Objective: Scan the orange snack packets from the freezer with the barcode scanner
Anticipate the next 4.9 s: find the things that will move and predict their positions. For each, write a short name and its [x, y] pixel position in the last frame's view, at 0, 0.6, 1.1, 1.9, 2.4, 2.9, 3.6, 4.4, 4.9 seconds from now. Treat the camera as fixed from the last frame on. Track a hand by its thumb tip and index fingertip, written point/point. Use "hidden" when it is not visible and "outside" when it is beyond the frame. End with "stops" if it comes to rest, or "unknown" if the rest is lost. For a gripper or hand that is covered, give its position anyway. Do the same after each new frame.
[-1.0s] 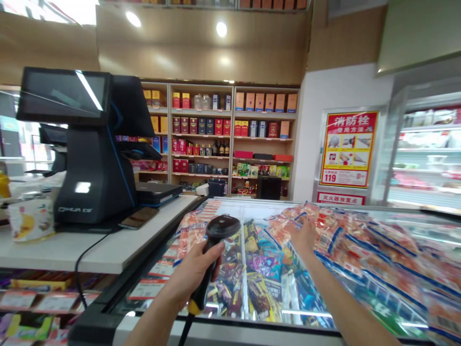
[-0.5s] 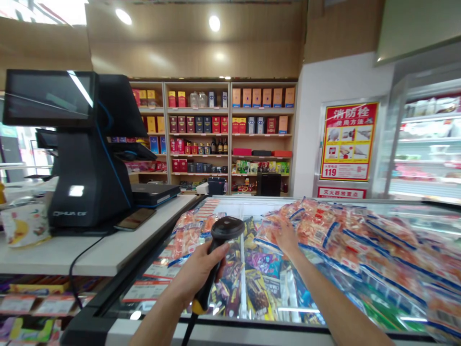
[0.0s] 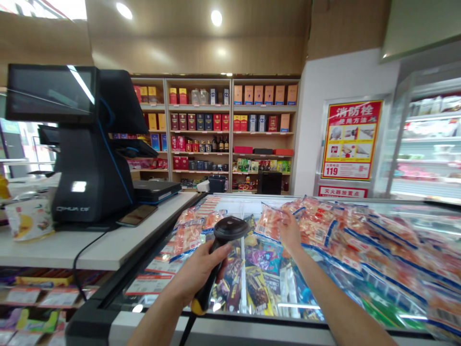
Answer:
black and yellow barcode scanner: [222, 248] [224, 252] [193, 238] [216, 241] [225, 239] [228, 242] [228, 244] [207, 219] [199, 202]
orange snack packet with blue edge: [273, 227] [272, 223] [231, 234] hidden hidden hidden hidden hidden hidden
orange snack packet with blue edge: hidden hidden [279, 218] [278, 217] [266, 224] [269, 217] [265, 215] [237, 220] [223, 212]
left hand: [232, 243]/[227, 261] [233, 247]/[228, 264] [203, 230]/[203, 242] [225, 234]/[223, 248] [234, 234]/[231, 249] [238, 236]/[236, 251] [236, 239]/[234, 256] [214, 213]/[214, 225] [210, 195]/[207, 208]

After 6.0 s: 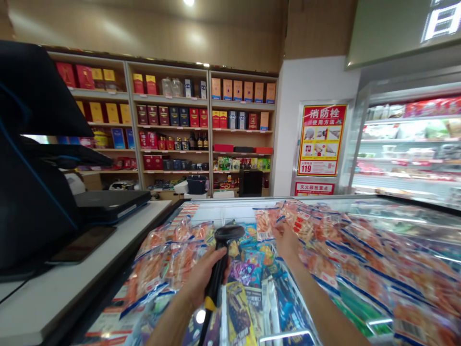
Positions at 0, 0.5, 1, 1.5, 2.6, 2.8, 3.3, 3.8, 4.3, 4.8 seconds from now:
black and yellow barcode scanner: [223, 253] [209, 283] [181, 298] [167, 295] [206, 285] [206, 285] [216, 279] [223, 266] [222, 270] [211, 269]
orange snack packet with blue edge: [268, 224] [261, 229] [245, 236] [210, 246] hidden hidden hidden hidden hidden hidden
orange snack packet with blue edge: hidden hidden [292, 253] [292, 253] [265, 253] [258, 251] [258, 241] [258, 238] [256, 237] [247, 241]
left hand: [225, 250]/[227, 261] [215, 284]/[216, 304] [189, 299]/[190, 318] [177, 293]/[180, 314] [213, 283]/[214, 300] [214, 281]/[215, 302] [223, 278]/[225, 298] [230, 262]/[231, 278] [230, 266]/[230, 281] [218, 263]/[220, 276]
right hand: [277, 229]/[276, 230] [269, 234]/[270, 236] [254, 239]/[253, 241] [220, 249]/[217, 250] [273, 250]/[272, 249] [271, 247]/[268, 239] [270, 242]/[271, 232] [268, 240]/[268, 231] [266, 241]/[266, 231] [260, 242]/[258, 231]

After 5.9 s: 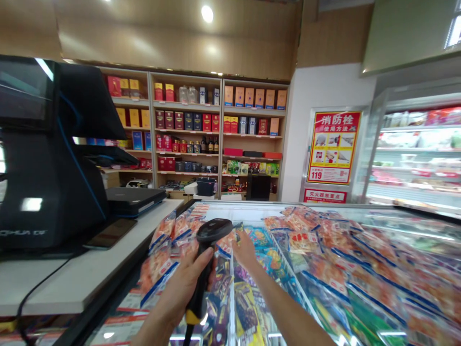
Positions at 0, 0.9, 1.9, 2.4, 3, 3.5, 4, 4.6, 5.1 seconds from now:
black and yellow barcode scanner: [206, 252] [227, 259] [229, 264] [202, 259] [199, 257] [223, 257] [226, 256] [226, 259] [225, 254]
orange snack packet with blue edge: hidden hidden [277, 238] [233, 253] [224, 243] [236, 253] stops
orange snack packet with blue edge: hidden hidden hidden [275, 223] [275, 223] [275, 223] [272, 225] [269, 219] [262, 217]
left hand: [213, 249]/[214, 262] [233, 256]/[235, 272] [235, 262]/[235, 278] [210, 255]/[209, 267] [208, 255]/[208, 270] [230, 256]/[231, 272] [231, 255]/[233, 271] [231, 257]/[232, 274] [231, 250]/[231, 265]

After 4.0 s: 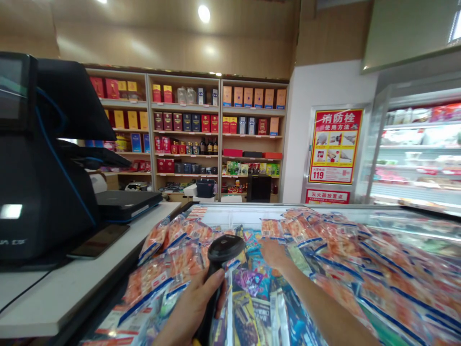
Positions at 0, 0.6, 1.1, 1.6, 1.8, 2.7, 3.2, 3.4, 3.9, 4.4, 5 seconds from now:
black and yellow barcode scanner: [218, 270] [218, 274] [215, 269] [193, 266] [176, 267] [220, 282] [213, 278] [217, 283] [204, 288] [203, 286] [211, 285]
orange snack packet with blue edge: [272, 230] [268, 223] [261, 222] [246, 225] [229, 227] [218, 227] stops
orange snack packet with blue edge: hidden hidden hidden hidden hidden hidden [301, 229] [298, 233] [255, 265] [257, 274] [259, 251]
orange snack packet with blue edge: [337, 293] [337, 293] [337, 293] [337, 293] [337, 293] [335, 299] [318, 282] stops
left hand: [224, 268]/[226, 288] [223, 272]/[225, 292] [222, 264]/[222, 283] [203, 261]/[201, 278] [186, 261]/[185, 277] [229, 276]/[228, 297] [224, 275]/[223, 295] [226, 281]/[225, 301] [212, 286]/[212, 305] [210, 284]/[210, 300] [220, 281]/[221, 303]
right hand: [263, 247]/[259, 241] [278, 233]/[276, 233] [274, 232]/[273, 233] [260, 234]/[258, 235] [243, 234]/[242, 234] [320, 277]/[320, 258] [310, 244]/[303, 239] [311, 229]/[308, 229] [279, 280]/[267, 269] [259, 283]/[256, 264] [269, 250]/[268, 251]

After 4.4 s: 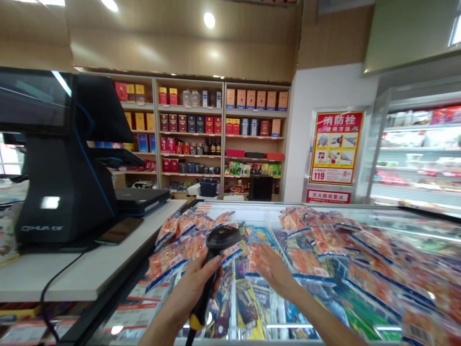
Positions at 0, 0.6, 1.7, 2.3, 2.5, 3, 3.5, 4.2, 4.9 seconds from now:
black and yellow barcode scanner: [215, 259] [221, 257] [197, 249] [227, 260] [230, 259] [225, 258] [222, 256] [195, 252] [218, 254]
orange snack packet with blue edge: [258, 259] [259, 241] [234, 229] hidden hidden hidden hidden hidden hidden
orange snack packet with blue edge: [308, 263] [308, 263] [308, 263] [305, 262] [294, 258] [278, 255] [260, 236] [237, 241] hidden
left hand: [221, 257]/[221, 269] [229, 253]/[230, 270] [205, 245]/[204, 257] [235, 257]/[234, 272] [237, 257]/[236, 272] [233, 256]/[232, 271] [229, 254]/[229, 270] [203, 248]/[203, 257] [226, 249]/[226, 263]
right hand: [260, 266]/[257, 252] [268, 240]/[267, 241] [222, 232]/[234, 223] [303, 254]/[307, 248] [289, 256]/[291, 247] [282, 257]/[288, 260] [265, 239]/[266, 234] [243, 242]/[243, 238] [275, 230]/[281, 220]

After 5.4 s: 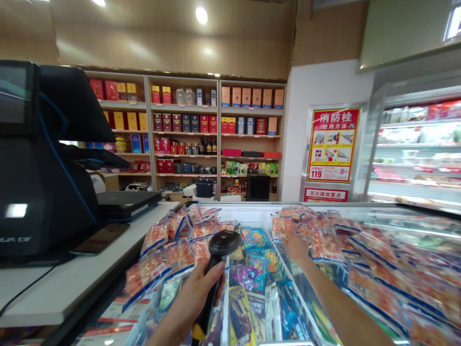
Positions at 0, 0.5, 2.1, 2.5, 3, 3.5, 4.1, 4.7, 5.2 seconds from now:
black and yellow barcode scanner: [217, 264] [211, 272] [194, 266] [220, 272] [215, 274] [210, 273] [218, 269] [213, 263] [189, 260]
orange snack packet with blue edge: [284, 229] [267, 243] [228, 239] hidden hidden hidden hidden hidden hidden
orange snack packet with blue edge: [327, 245] [327, 245] [327, 245] [319, 247] [293, 253] [276, 246] [254, 237] [244, 244] [223, 244]
left hand: [226, 260]/[223, 277] [219, 267]/[217, 284] [200, 265]/[203, 280] [225, 270]/[227, 287] [222, 270]/[223, 287] [217, 271]/[217, 287] [224, 269]/[224, 284] [218, 262]/[221, 277] [195, 255]/[198, 269]
right hand: [285, 238]/[282, 232] [275, 241]/[276, 245] [231, 233]/[234, 227] [304, 241]/[310, 231] [297, 245]/[299, 246] unknown

